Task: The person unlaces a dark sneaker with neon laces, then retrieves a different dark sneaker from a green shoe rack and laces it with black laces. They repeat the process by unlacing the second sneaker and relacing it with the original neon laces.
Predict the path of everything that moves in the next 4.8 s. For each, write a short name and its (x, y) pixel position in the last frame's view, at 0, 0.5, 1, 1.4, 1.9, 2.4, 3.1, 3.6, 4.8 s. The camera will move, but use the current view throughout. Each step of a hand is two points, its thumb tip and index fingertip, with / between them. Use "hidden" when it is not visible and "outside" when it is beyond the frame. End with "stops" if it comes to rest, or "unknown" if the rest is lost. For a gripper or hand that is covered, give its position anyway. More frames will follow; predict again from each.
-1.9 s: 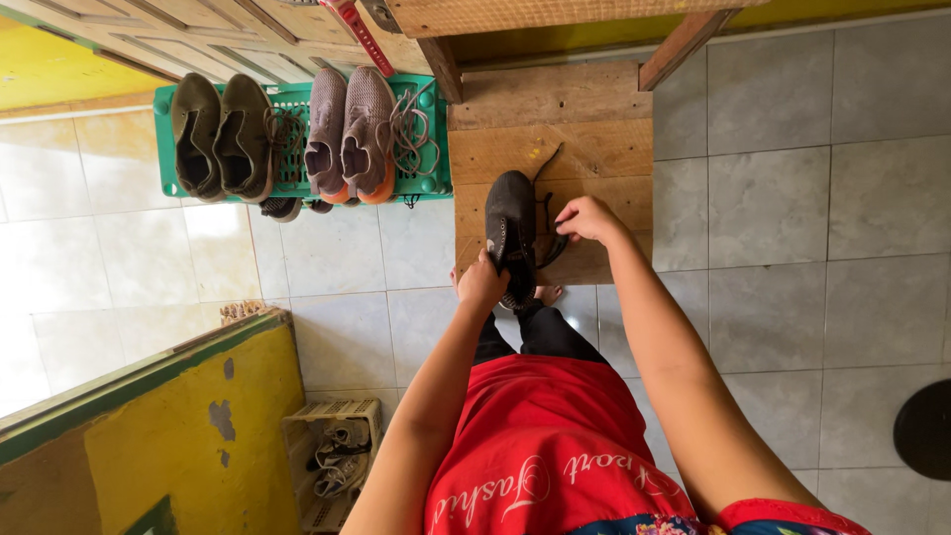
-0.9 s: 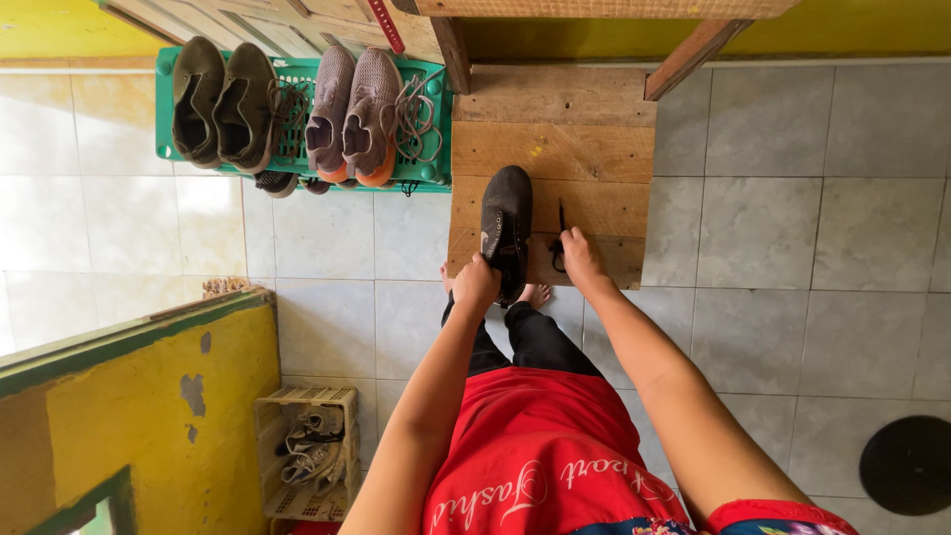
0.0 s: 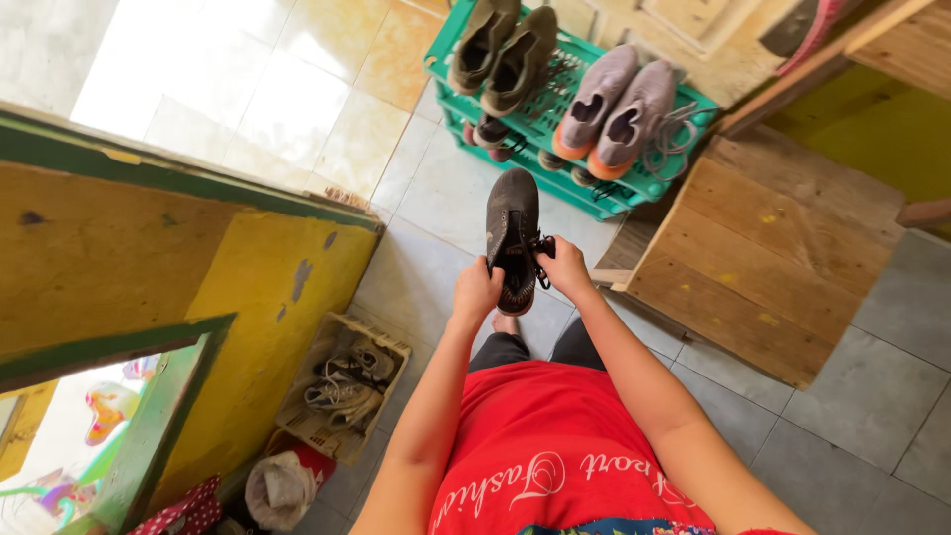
black knit sneaker: (513, 238) (448, 177) (443, 115) (455, 104) stops
black shoelace: (542, 256) (480, 199) (466, 149) (493, 150) (522, 125) (512, 131) (507, 134) (518, 146) (518, 146)
dark sneaker with neon stripes and maroon heel: hidden hidden hidden hidden hidden (485, 146) (485, 146) (485, 146) (508, 209)
left hand: (497, 263)/(487, 266) (439, 208)/(434, 217) (435, 143)/(429, 152) (448, 111)/(449, 112) (459, 98)/(445, 81) (466, 125)/(456, 109) (492, 165)/(493, 160) (486, 164)/(487, 160) (493, 227)/(494, 219)
right hand: (537, 249)/(542, 245) (477, 205)/(485, 205) (468, 158)/(471, 160) (497, 156)/(497, 161) (528, 123)/(533, 123) (526, 131)/(536, 120) (527, 141)/(529, 129) (512, 168)/(510, 160) (507, 220)/(526, 221)

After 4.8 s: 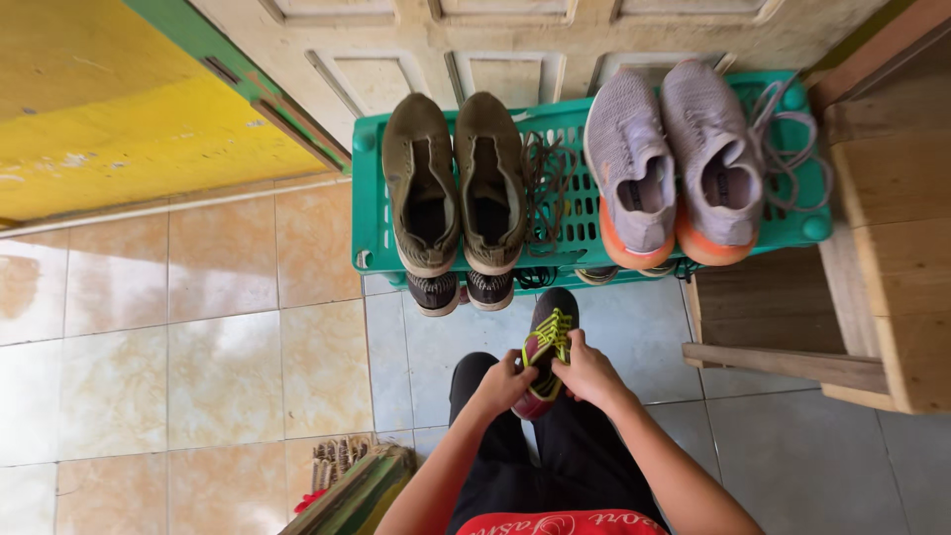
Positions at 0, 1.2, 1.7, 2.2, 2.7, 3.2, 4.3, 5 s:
dark sneaker with neon stripes and maroon heel: (547, 349) outside (919, 312) (864, 300) (855, 297) (850, 291) (849, 289) (846, 284)
neon yellow shoelace: (554, 333) (928, 355) (939, 305) (863, 298) (925, 279) (825, 284) (873, 293) (881, 280)
left hand: (533, 371)/(521, 355) (861, 380)/(832, 384) (828, 277)/(782, 236) (812, 369)/(777, 333) (800, 345)/(771, 327) (795, 344)/(771, 334) (794, 339)/(769, 330) (793, 337)/(769, 330)
right hand: (553, 360)/(571, 339) (949, 425)/outside (880, 346)/(907, 331) outside outside (835, 308)/(847, 303) (935, 299)/(939, 302) (905, 348)/(910, 340)

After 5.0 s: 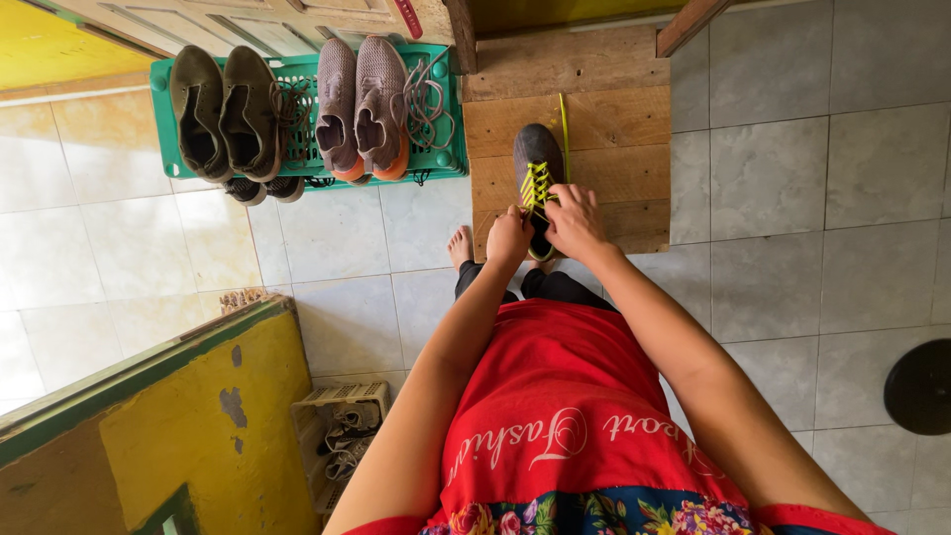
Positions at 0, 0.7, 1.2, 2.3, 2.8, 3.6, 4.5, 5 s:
left hand: (529, 221)/(519, 217) (538, 218)/(539, 209) (545, 208)/(542, 198) (538, 212)/(535, 203) (548, 215)/(544, 206) (542, 223)/(543, 216) (537, 219)/(525, 215) (532, 218)/(523, 216)
right hand: (554, 223)/(554, 218) (546, 224)/(559, 213) (548, 221)/(561, 218) (552, 222)/(562, 216) (552, 221)/(564, 217) (553, 222)/(563, 217) (547, 217)/(546, 202) (551, 202)/(551, 187)

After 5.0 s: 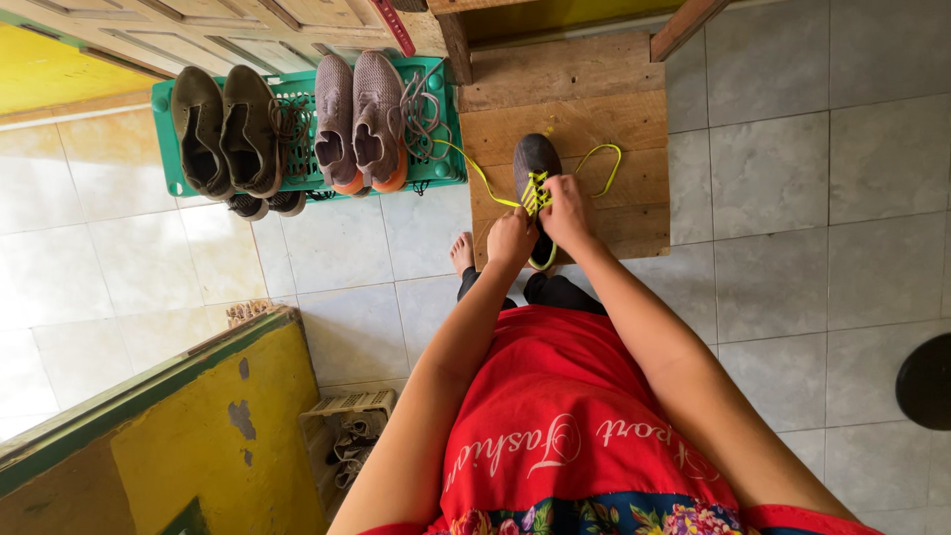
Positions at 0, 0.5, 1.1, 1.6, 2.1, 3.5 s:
neon yellow shoelace: (536, 190) (540, 194) (556, 195) (539, 192) (562, 189) (558, 192)
left hand: (533, 224)/(524, 221) (532, 225)/(522, 220) (533, 226)/(523, 221) (532, 226)/(522, 221) (539, 228)/(530, 209) (547, 222)/(543, 213)
right hand: (552, 208)/(551, 193) (553, 208)/(554, 197) (599, 189)/(608, 184) (549, 208)/(554, 206) (584, 197)/(602, 182) (548, 225)/(559, 221)

